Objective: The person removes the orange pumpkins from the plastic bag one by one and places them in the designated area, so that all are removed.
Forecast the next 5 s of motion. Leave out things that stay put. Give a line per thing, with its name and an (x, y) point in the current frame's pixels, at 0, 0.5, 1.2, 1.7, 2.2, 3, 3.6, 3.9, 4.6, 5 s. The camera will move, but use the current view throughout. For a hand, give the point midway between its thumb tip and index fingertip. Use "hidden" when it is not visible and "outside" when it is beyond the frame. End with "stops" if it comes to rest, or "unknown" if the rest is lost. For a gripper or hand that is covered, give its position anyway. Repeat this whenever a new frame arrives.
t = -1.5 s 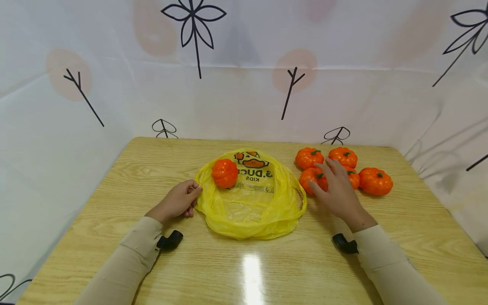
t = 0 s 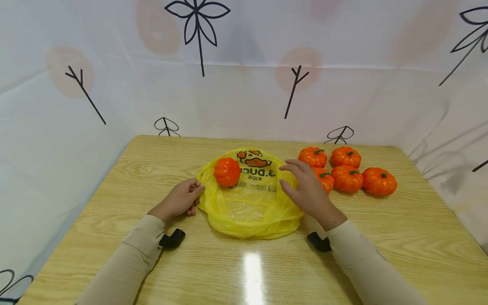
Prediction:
right hand: (287, 177) (278, 176) (267, 175) (260, 174) (246, 174) (232, 174) (231, 177) (228, 175) (229, 174) (233, 177)

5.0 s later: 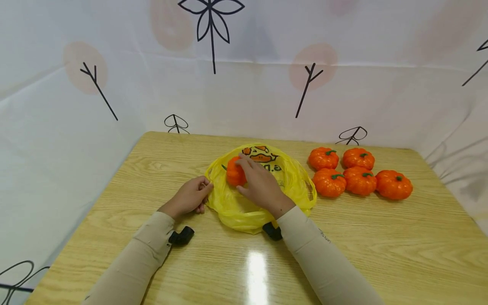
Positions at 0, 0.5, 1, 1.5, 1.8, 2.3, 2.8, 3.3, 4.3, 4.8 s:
small orange pumpkin: (239, 171) (241, 172) (242, 173) (245, 172) (251, 172) (256, 172) (269, 176) (289, 182) (306, 190) (311, 192)
right hand: (242, 176) (244, 173) (245, 174) (250, 174) (255, 173) (262, 174) (276, 178) (296, 184) (310, 190) (318, 193)

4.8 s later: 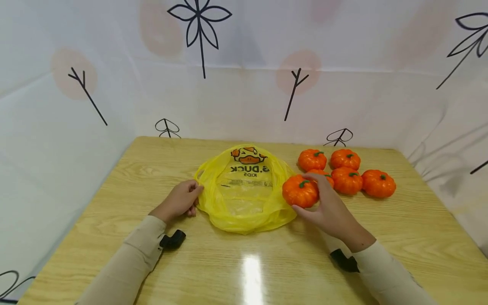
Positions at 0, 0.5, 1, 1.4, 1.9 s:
small orange pumpkin: (300, 191) (313, 195) (319, 198) (329, 202) (333, 205)
right hand: (306, 192) (316, 196) (323, 197) (332, 202) (336, 206)

